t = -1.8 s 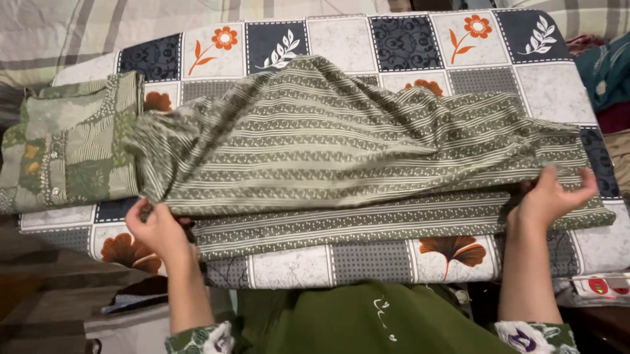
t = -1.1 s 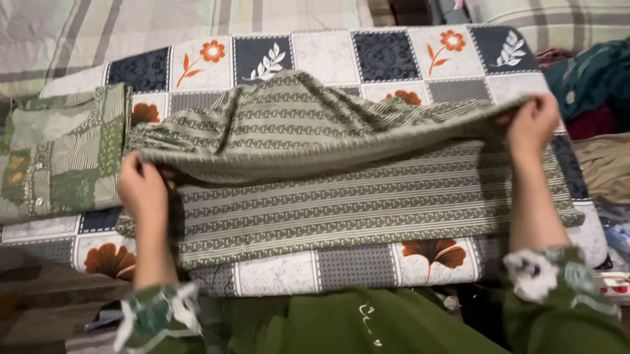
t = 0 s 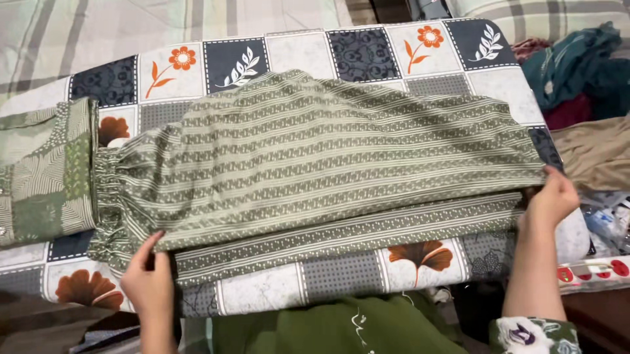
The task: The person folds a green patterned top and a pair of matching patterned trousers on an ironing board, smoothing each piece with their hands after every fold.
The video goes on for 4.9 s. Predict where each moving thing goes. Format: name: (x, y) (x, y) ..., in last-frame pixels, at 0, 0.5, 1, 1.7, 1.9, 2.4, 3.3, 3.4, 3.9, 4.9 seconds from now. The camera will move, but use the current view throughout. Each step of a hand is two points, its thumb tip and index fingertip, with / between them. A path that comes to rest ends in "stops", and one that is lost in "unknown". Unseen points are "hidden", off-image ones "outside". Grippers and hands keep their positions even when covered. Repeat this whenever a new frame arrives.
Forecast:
green striped trousers: (320, 172) (317, 180) (313, 182) (314, 187) (321, 187) (323, 190) (300, 140) (277, 152) (270, 112) (313, 161)
left hand: (158, 257)/(158, 233) (149, 276)/(153, 255) (146, 294)/(151, 279) (149, 295)/(151, 268) (150, 293)/(154, 267) (136, 286)/(143, 268) outside outside outside (122, 274)/(128, 262)
right hand: (550, 177)/(545, 167) (562, 185)/(568, 179) (555, 211)/(569, 209) (559, 205)/(574, 209) (562, 207)/(578, 207) (552, 214)/(552, 210) outside outside outside (539, 185)/(531, 176)

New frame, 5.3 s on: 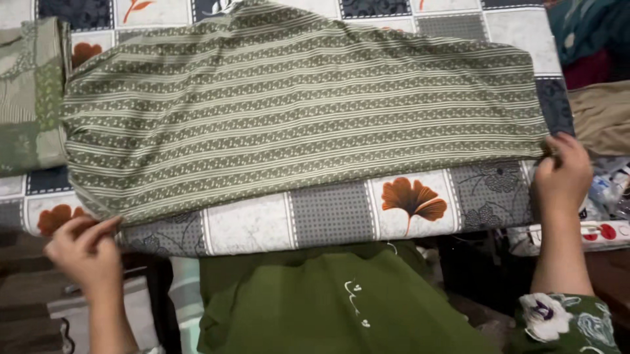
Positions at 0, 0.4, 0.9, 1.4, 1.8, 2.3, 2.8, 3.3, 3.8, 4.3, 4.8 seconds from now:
green striped trousers: (300, 108) (291, 112) (292, 87) (306, 75) (298, 92) (296, 105) (299, 104) (299, 104) (299, 104) (306, 110) (293, 116)
left hand: (99, 234)/(110, 217) (235, 135)/(246, 117) (380, 91)/(387, 72) (303, 59)/(286, 36) (289, 70)/(280, 49) (272, 129)/(267, 102) (202, 124)/(195, 98) (193, 85)/(180, 60) (195, 75)/(177, 56) (193, 76)/(177, 48) (188, 90)/(169, 64)
right hand: (555, 159)/(549, 135) (525, 57)/(532, 56) (505, 60)/(520, 41) (453, 68)/(464, 42) (473, 85)/(477, 63) (354, 117)/(350, 86) (310, 117)/(300, 90) (256, 133)/(242, 111) (251, 52)/(235, 38) (256, 15)/(249, 3) (254, 84)/(241, 68)

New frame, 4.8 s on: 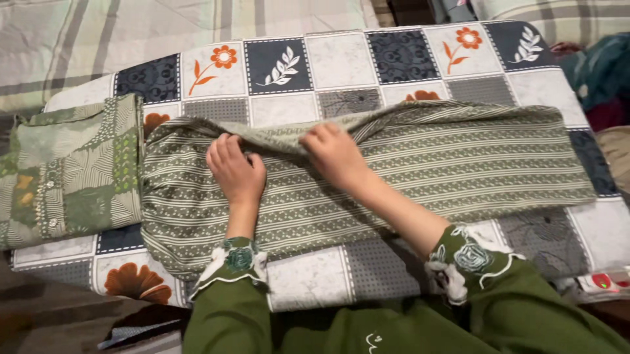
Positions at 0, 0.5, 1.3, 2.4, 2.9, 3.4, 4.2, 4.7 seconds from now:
left hand: (253, 159)/(241, 139) (316, 159)/(320, 140) (327, 181)/(333, 166) (326, 187)/(332, 165) (134, 217)/(133, 227) (169, 200)/(193, 199) (142, 203)/(110, 216) (184, 208)/(151, 199)
right hand: (314, 153)/(305, 141) (375, 170)/(372, 153) (439, 124)/(436, 99) (430, 136)/(427, 112) (292, 180)/(286, 161) (297, 182)/(290, 167) (296, 180)/(288, 167) (304, 192)/(294, 173)

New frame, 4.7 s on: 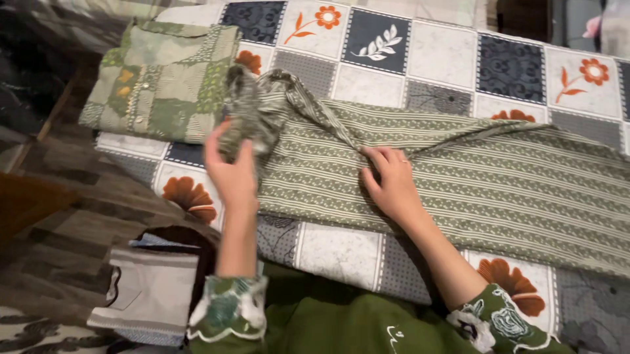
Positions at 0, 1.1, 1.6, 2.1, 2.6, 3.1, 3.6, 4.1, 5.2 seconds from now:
green striped trousers: (433, 177) (514, 190) (483, 184) (428, 164) (434, 170) (434, 170) (431, 174) (379, 150) (361, 148)
left hand: (256, 144)/(232, 126) (365, 189)/(358, 171) (355, 211)/(332, 223) (280, 198)/(272, 196) (403, 181)/(403, 156) (436, 177)/(442, 150) (433, 177)/(440, 150) (409, 160)/(403, 136) (317, 84)/(316, 92)
right hand: (365, 170)/(362, 148) (450, 120)/(447, 108) (368, 98)/(380, 111) (305, 68)/(304, 71) (427, 127)/(425, 99) (570, 206)/(592, 194) (574, 200)/(573, 198) (410, 99)/(415, 75) (285, 188)/(277, 166)

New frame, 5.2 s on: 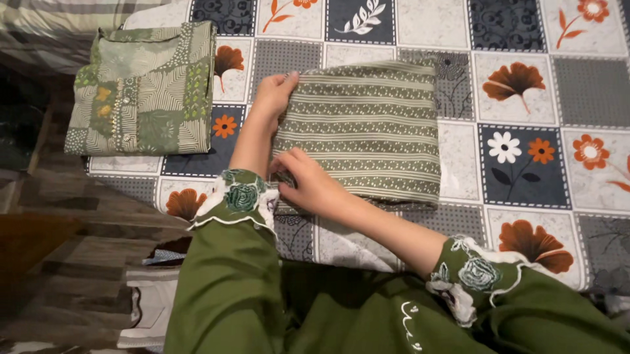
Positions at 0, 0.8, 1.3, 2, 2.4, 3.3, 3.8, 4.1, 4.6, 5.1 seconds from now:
green striped trousers: (354, 136) (348, 140) (348, 140) (348, 140) (347, 143) (370, 135) (425, 95) (425, 95) (433, 116) (433, 116)
left hand: (299, 76)/(299, 85) (314, 99)/(326, 76) (323, 114)/(304, 89) (313, 111)/(298, 90) (292, 108)/(284, 91) (302, 132)/(293, 115) (355, 109)/(332, 94) (361, 136)/(347, 113) (394, 117)/(400, 100) (406, 95)/(390, 67)
right hand: (283, 190)/(272, 169) (386, 111)/(362, 89) (362, 107)/(368, 81) (341, 161)/(343, 127) (421, 159)/(434, 131) (433, 127)/(431, 106) (499, 118)/(502, 117) (497, 147)/(511, 133) (467, 127)/(463, 100) (440, 84)/(462, 60)

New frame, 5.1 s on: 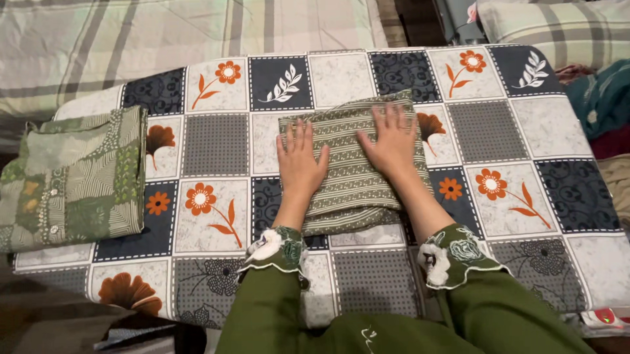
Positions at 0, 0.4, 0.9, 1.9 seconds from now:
folded green patchwork top: (75, 181) (75, 181) (75, 181) (186, 212)
left hand: (328, 148)/(310, 124) (277, 142)/(273, 129) (124, 228)/(132, 229) (182, 279)/(195, 275)
right hand: (357, 134)/(373, 111) (360, 132)/(374, 99) (211, 231)/(201, 217) (210, 192)/(218, 201)

